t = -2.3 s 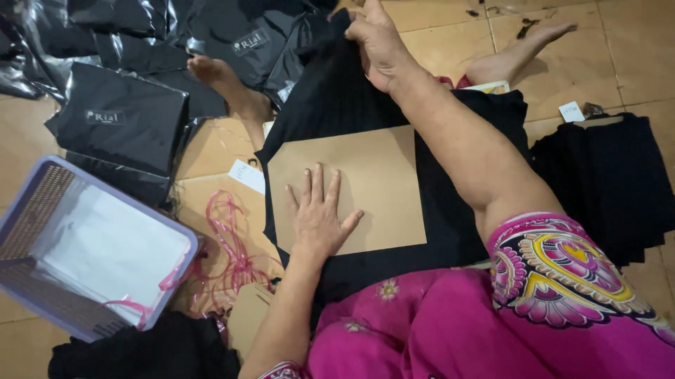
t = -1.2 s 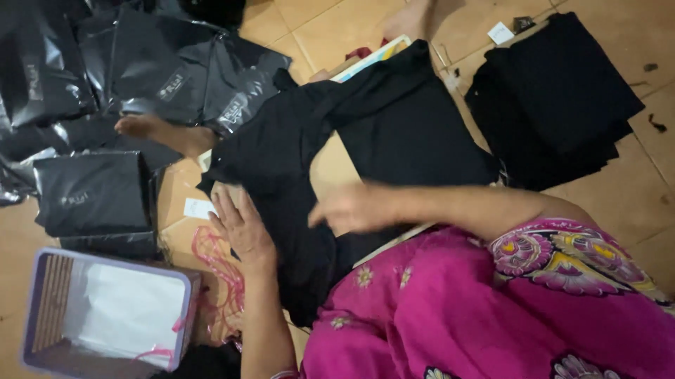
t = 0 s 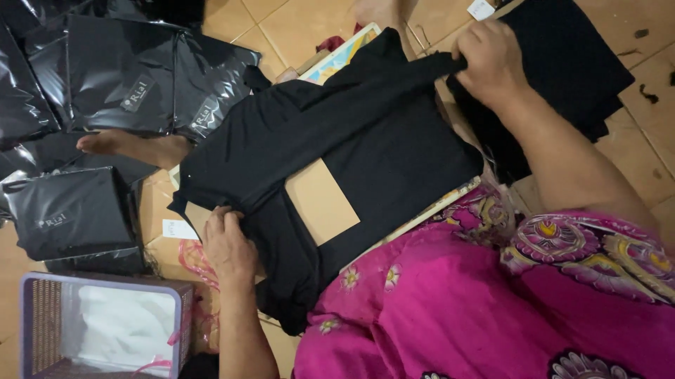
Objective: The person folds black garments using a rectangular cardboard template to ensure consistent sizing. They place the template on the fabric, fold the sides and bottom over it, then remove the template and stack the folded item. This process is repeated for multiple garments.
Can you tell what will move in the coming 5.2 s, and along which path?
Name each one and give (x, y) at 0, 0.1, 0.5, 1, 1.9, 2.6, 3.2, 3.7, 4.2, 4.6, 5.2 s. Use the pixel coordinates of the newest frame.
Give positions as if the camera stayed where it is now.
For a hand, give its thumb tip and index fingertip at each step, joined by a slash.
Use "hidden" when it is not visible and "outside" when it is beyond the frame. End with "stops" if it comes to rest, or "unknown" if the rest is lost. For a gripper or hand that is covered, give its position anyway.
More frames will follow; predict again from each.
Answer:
black long-sleeved shirt: (337, 153) (338, 153) (332, 156) (318, 157) (328, 177) (328, 178) (332, 176) (333, 175) (319, 179) (322, 172) (325, 172)
left hand: (238, 234)/(241, 217) (236, 231)/(238, 217) (234, 240)/(235, 220) (232, 240)/(230, 211) (228, 229)/(231, 217) (232, 220)/(232, 217) (231, 220)/(230, 218) (230, 218)/(229, 215) (227, 217)/(228, 216) (219, 208)/(217, 207) (274, 306)/(267, 311)
right hand: (469, 61)/(462, 56) (461, 74)/(464, 61) (410, 91)/(402, 66) (295, 305)/(297, 300) (371, 235)/(357, 210) (424, 132)/(419, 124) (464, 99)/(470, 91) (447, 153)/(452, 126) (479, 87)/(478, 79) (440, 53)/(440, 41) (295, 262)/(286, 255)

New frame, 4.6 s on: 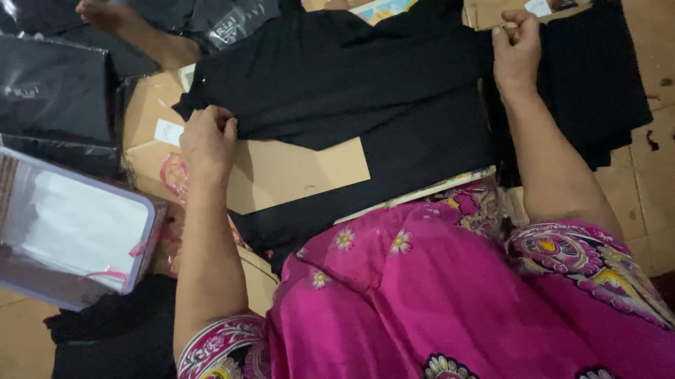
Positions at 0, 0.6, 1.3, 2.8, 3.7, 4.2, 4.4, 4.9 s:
black long-sleeved shirt: (348, 116) (348, 118) (318, 131) (329, 135) (338, 132) stops
left hand: (229, 120)/(228, 120) (257, 240)/(247, 243) (239, 237)/(235, 241) (230, 262)/(245, 254) (193, 234)/(222, 213) (208, 191)/(225, 173) (216, 187)/(239, 170) (216, 186)/(237, 173)
right hand: (503, 28)/(508, 15) (299, 195)/(291, 186) (261, 203)/(258, 193) (262, 205)/(254, 196) (491, 142)/(476, 123) (485, 80)/(489, 67) (489, 75)/(491, 61) (282, 229)/(275, 215)

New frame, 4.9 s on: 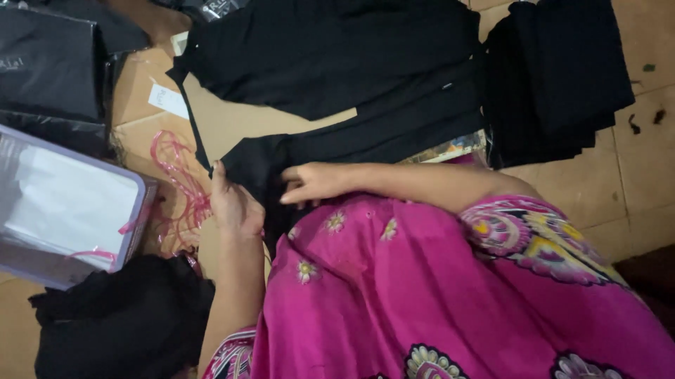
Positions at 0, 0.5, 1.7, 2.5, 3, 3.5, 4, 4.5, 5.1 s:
black long-sleeved shirt: (337, 100) (334, 98) (339, 107) (341, 105) (338, 104) (337, 96) (325, 101) (322, 96) (270, 105)
left hand: (217, 155)/(238, 144) (203, 156)/(228, 145) (218, 154)/(227, 163) (221, 155)/(232, 167) (234, 163)/(253, 167) (390, 90)/(399, 81) (418, 60)/(417, 53) (380, 53)/(379, 53) (224, 116)/(209, 110)
right hand: (283, 201)/(275, 190) (324, 140)/(316, 127) (487, 59)/(487, 54) (479, 44)/(482, 28) (490, 46)/(472, 58) (498, 33)/(485, 27) (432, 67)/(429, 39) (500, 52)/(514, 24) (486, 80)/(487, 61)

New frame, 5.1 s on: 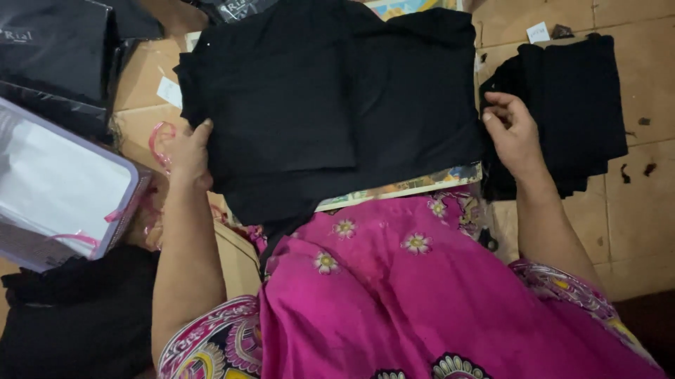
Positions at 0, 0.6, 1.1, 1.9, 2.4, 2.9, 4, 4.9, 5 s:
black long-sleeved shirt: (274, 111) (276, 116) (282, 116) (292, 123) (558, 59) (621, 104) (588, 108) stops
brown cardboard template: hidden hidden hidden (216, 151) (458, 10) (572, 40) (580, 45) stops
black long-sleeved shirt: (395, 105) (395, 105) (395, 105) (395, 105) (395, 105) (395, 105) (355, 116) (344, 103) (340, 100)
left hand: (227, 116)/(213, 109) (231, 163)/(221, 135) (234, 122)/(206, 93) (177, 116)/(157, 98) (315, 162)/(303, 123) (277, 164)/(254, 132) (247, 215)/(240, 211) (206, 179)/(215, 164) (198, 182)/(212, 165)
right hand: (486, 115)/(489, 97) (422, 143)/(415, 130) (369, 142)/(365, 111) (350, 123)/(344, 109) (624, 103)/(627, 101) (619, 139)/(619, 134) (511, 140)/(511, 136) (410, 176)/(419, 141) (403, 182)/(411, 151)

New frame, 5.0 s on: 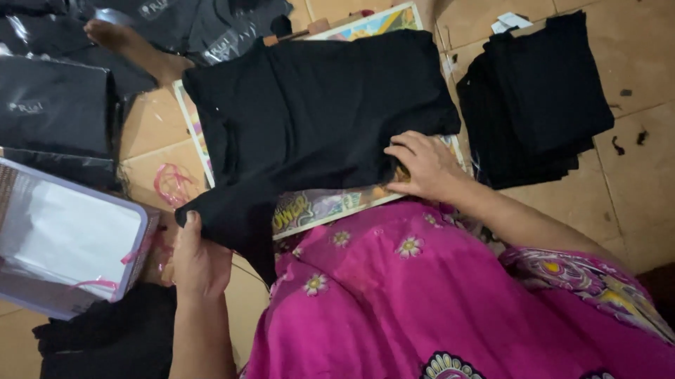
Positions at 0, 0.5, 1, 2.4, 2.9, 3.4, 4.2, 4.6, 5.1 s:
black long-sleeved shirt: (316, 116) (301, 92) (279, 70) (329, 129) stops
brown cardboard template: hidden hidden hidden (250, 307) (238, 304) (139, 292) (178, 200) (229, 171) (265, 153)
brown cardboard template: hidden hidden hidden hidden hidden (154, 282) (191, 191) (235, 174) (265, 160)
left hand: (192, 209)/(203, 192) (125, 160)/(133, 138) (85, 191)/(74, 162) (225, 260)/(223, 247) (196, 290)/(198, 284) (62, 346)/(57, 349) (87, 336)/(89, 311) (115, 286)/(122, 277) (151, 271)/(162, 262)
right hand: (388, 183)/(390, 152) (435, 75)/(421, 59) unknown

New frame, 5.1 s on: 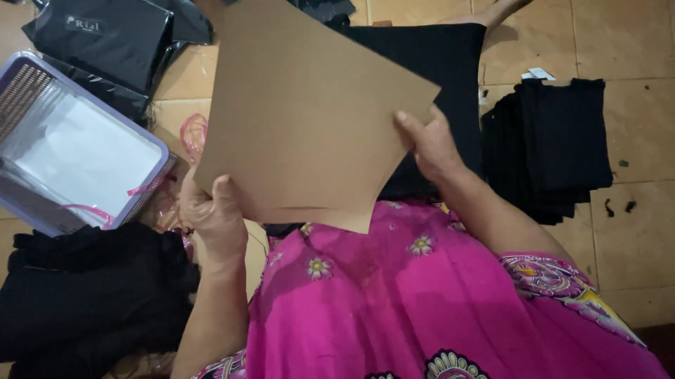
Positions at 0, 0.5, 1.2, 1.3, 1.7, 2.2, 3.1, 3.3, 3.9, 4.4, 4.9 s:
black long-sleeved shirt: (438, 68) (438, 68) (438, 68) (438, 68) (438, 68) (438, 68) outside outside (428, 92) (480, 68) (464, 81)
brown cardboard template: (311, 121) (445, 70) (345, 110) (336, 118) (332, 125) (335, 135) stops
brown cardboard template: (308, 128) (168, 192) (193, 277) (193, 277) (193, 277) (193, 277) (193, 277) (193, 277) hidden hidden hidden
left hand: (218, 169)/(220, 171) (56, 248)/(61, 270) (217, 139)/(186, 101) (263, 127)/(234, 81) (325, 127)/(310, 96) (326, 125)/(311, 87) (326, 126)/(311, 88) (330, 123)/(314, 91) (301, 98)/(303, 79) (274, 123)/(284, 117) (276, 126)/(282, 117)
right hand: (398, 110)/(405, 102) (534, 72)/(548, 59) (407, 62)/(412, 54) (388, 71)/(392, 67) (376, 76)/(379, 78) (379, 55)/(388, 16) outside outside (374, 144)/(360, 147) (488, 41)/(489, 24) (515, 97)/(524, 91)

